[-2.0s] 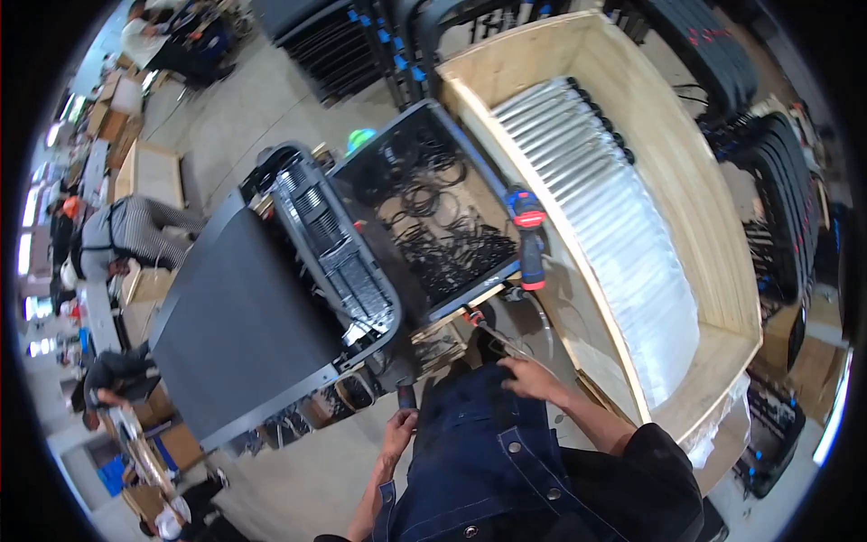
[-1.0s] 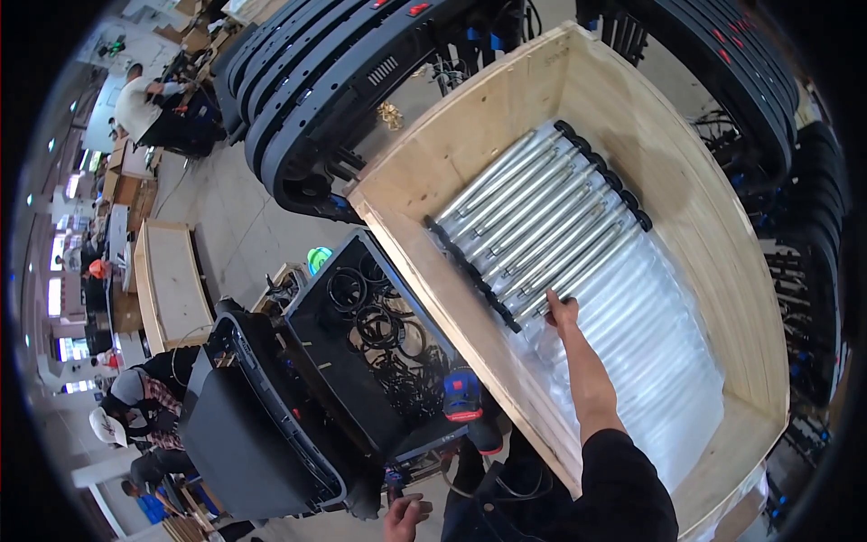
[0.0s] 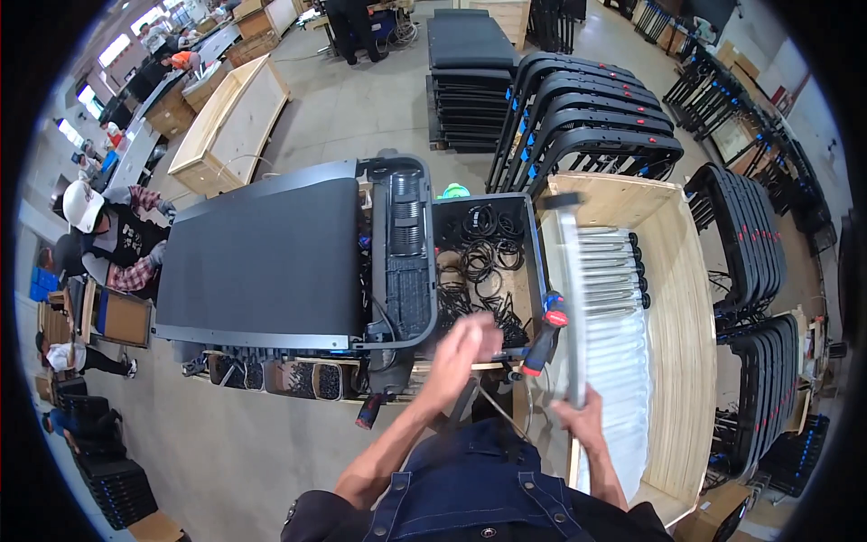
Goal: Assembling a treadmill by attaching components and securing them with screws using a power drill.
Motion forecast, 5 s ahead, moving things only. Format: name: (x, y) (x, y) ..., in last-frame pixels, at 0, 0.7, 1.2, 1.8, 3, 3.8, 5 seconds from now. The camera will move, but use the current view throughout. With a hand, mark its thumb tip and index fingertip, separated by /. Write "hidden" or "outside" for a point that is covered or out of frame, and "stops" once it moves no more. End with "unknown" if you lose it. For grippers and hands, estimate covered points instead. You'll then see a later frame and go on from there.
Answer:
steel roller with black pulley: (572, 298) (356, 356) (401, 371) (383, 428) (326, 166) (333, 259) (379, 240)
small black drive belt: hidden (507, 263) (445, 283) (402, 378) (410, 134) hidden hidden
left hand: (476, 329)/(488, 320) (363, 356)/(382, 360) (421, 342)/(423, 331) (398, 391)/(390, 366) (336, 190)/(327, 183) (328, 359)/(328, 356) (382, 342)/(373, 345)
right hand: (554, 402)/(562, 396) (500, 265)/(506, 260) (468, 282)/(461, 284) (411, 395)/(429, 387) (390, 127)/(406, 139) (307, 161)/(326, 162) (387, 146)/(399, 159)

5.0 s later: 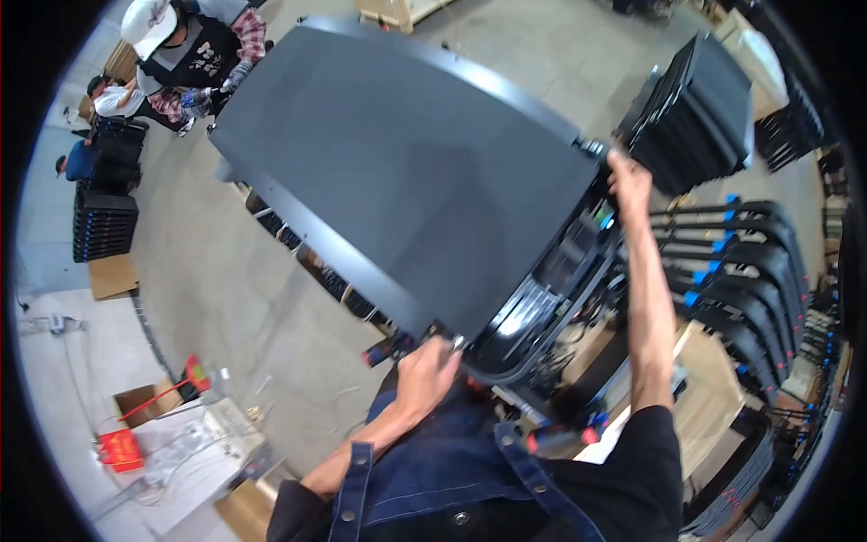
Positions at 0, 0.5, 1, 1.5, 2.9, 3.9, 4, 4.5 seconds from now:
blue and red drill with long bit: (562, 438) (562, 438) (562, 438) (562, 438) (562, 438) (520, 452) (526, 453) (545, 444)
left hand: (457, 356)/(447, 351) (440, 345)/(428, 336) (446, 346)/(442, 331) (437, 329)/(462, 334) (439, 329)/(443, 323) (441, 336)/(445, 329) stops
right hand: (613, 153)/(609, 172) (624, 255)/(620, 254) (526, 352)/(529, 358) (484, 380)/(488, 376) (558, 426)/(574, 429) (486, 447)/(504, 433) (491, 447)/(507, 434) (511, 440)/(522, 428)

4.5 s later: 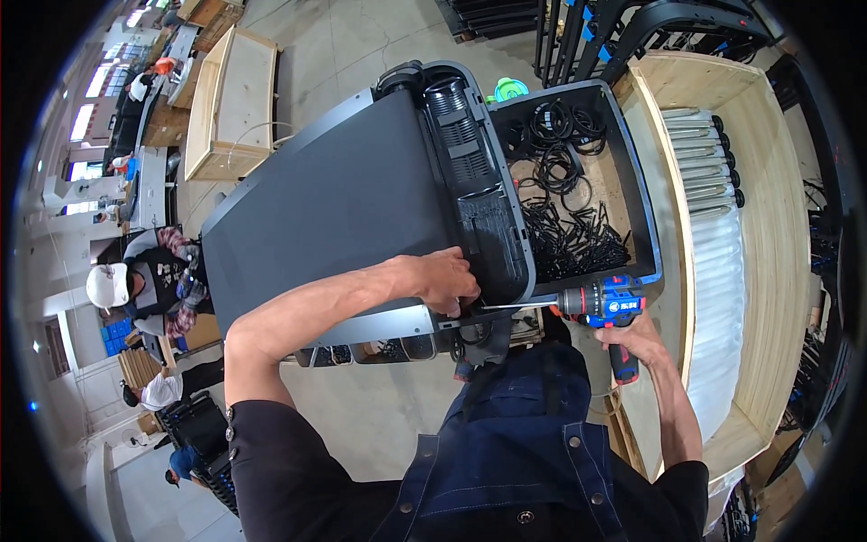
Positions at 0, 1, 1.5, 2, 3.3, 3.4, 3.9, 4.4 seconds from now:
black treadmill deck: (366, 217) (366, 217) (366, 217) (366, 217) (299, 256) (301, 261) (312, 244) (299, 246)
blue and red drill with long bit: (610, 312) (598, 280) (602, 285) (673, 225) (651, 223) stops
left hand: (451, 313)/(460, 301) (363, 306)/(346, 289) (362, 307)/(347, 288) (365, 305)/(349, 286) (315, 344)/(288, 321) (315, 342)/(289, 319) unknown
right hand: (600, 333)/(601, 313) (592, 308)/(589, 281) (602, 315)/(596, 290) (657, 233)/(668, 225) (382, 312)/(382, 310) (375, 308)/(377, 303) (375, 305)/(375, 298) (374, 295)/(373, 295)

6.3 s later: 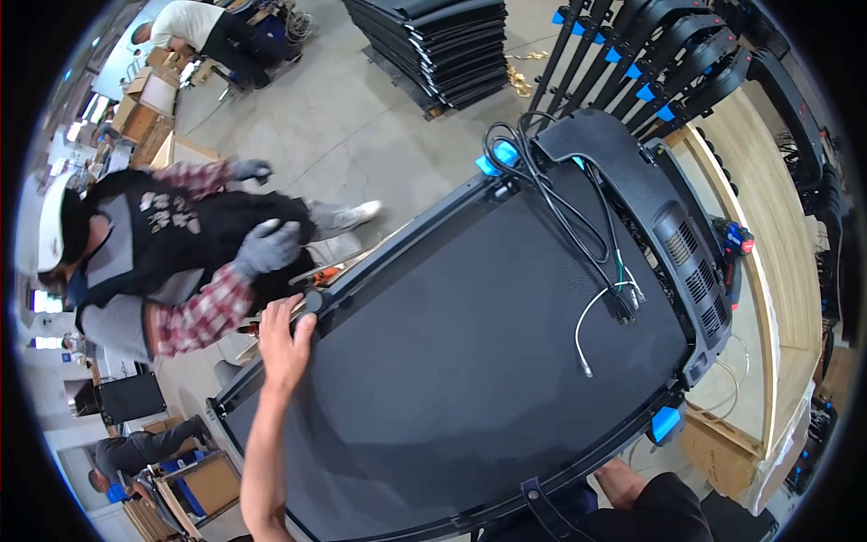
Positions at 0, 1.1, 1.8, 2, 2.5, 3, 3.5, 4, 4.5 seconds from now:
black treadmill deck: (488, 346) (436, 334) stops
blue and red drill with short bit: hidden (604, 440) (604, 440) (604, 440) (604, 440) (597, 407) (625, 462) (647, 461) (656, 452)
left hand: (310, 321)/(299, 304) (421, 512)/(403, 505) (423, 516)/(408, 511) (420, 514)/(405, 508) (416, 516)/(402, 512) (563, 449)/(558, 443) (551, 451)/(544, 448) (567, 490)/(574, 483) (572, 489)/(581, 485)
right hand: (632, 463)/(615, 467) (635, 408)/(626, 402) (559, 387)/(554, 373) (558, 468)/(566, 445) (595, 466)/(598, 444) (594, 426)/(616, 393) (639, 483)/(637, 466) (649, 489)/(644, 472) (654, 482)/(646, 459)

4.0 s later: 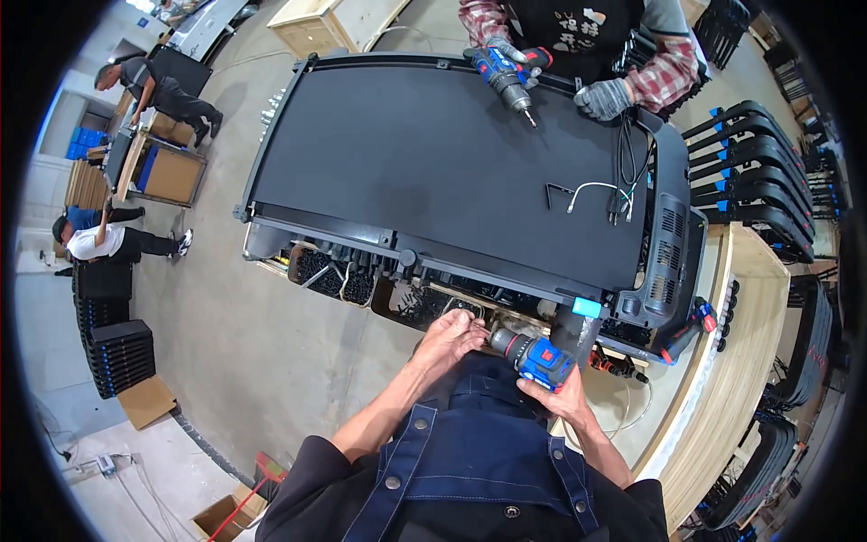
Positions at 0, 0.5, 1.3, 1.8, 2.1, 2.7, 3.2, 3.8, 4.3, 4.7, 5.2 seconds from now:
blue and red drill with short bit: (538, 360) (552, 356) (589, 346) (603, 367) (608, 359) (606, 312) (602, 306) (593, 295) (585, 298) (592, 348) (571, 363)
black L-shaped bracket: (551, 191) (551, 191) (545, 187) (533, 271) (551, 281) hidden hidden hidden hidden hidden hidden
left hand: (465, 316)/(474, 319) (478, 300)/(485, 307) (544, 202)/(528, 191) (526, 277)/(512, 272) (547, 276)/(548, 270) (555, 270)/(556, 264) (555, 273)/(559, 267) (563, 270)/(567, 265) (469, 330)/(469, 317) (461, 332)/(461, 330) (484, 317)/(490, 312)
right hand: (521, 385)/(529, 367) (531, 380)/(542, 350) (565, 353)/(573, 350) (579, 374)/(590, 356) (585, 372)/(594, 356) (612, 339)/(618, 326) (611, 331)/(614, 314) (607, 317)/(609, 299) (608, 323)/(600, 294) (588, 376)/(597, 355) (556, 385)/(564, 367)

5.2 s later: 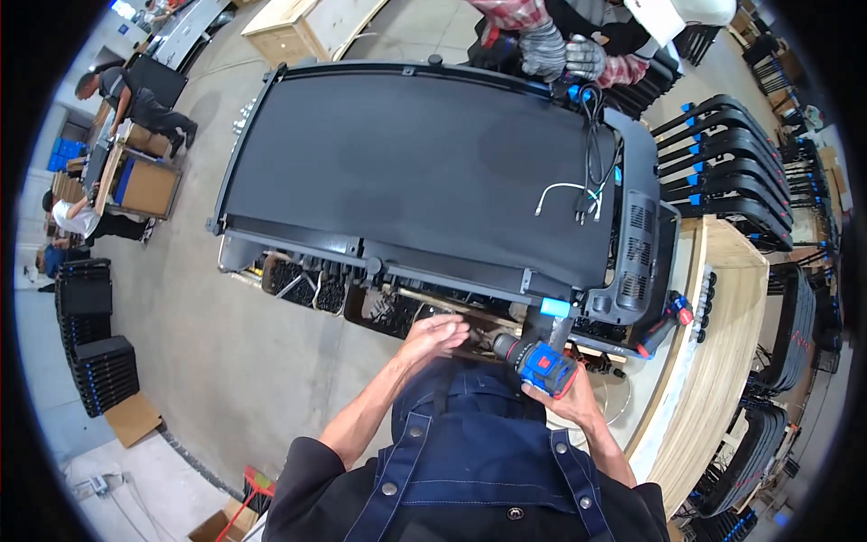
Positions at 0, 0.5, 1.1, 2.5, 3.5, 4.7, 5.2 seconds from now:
black treadmill deck: (433, 183) (433, 183) (433, 183) (421, 177) (402, 184) (195, 213) (214, 186)
blue and red drill with short bit: (540, 366) (546, 365) (574, 346) (526, 367) hidden hidden hidden
left hand: (451, 324)/(458, 319) (467, 320)/(475, 322) (521, 316)/(536, 325) (345, 270)/(343, 262) (250, 275)/(243, 261) (52, 374)/(38, 347) (82, 247)/(90, 240)
right hand: (526, 389)/(533, 371) (526, 389)/(533, 372) (557, 370)/(568, 349) (511, 396)/(520, 373) (450, 202)/(422, 190) (200, 259)/(200, 261) (187, 197)/(190, 203)

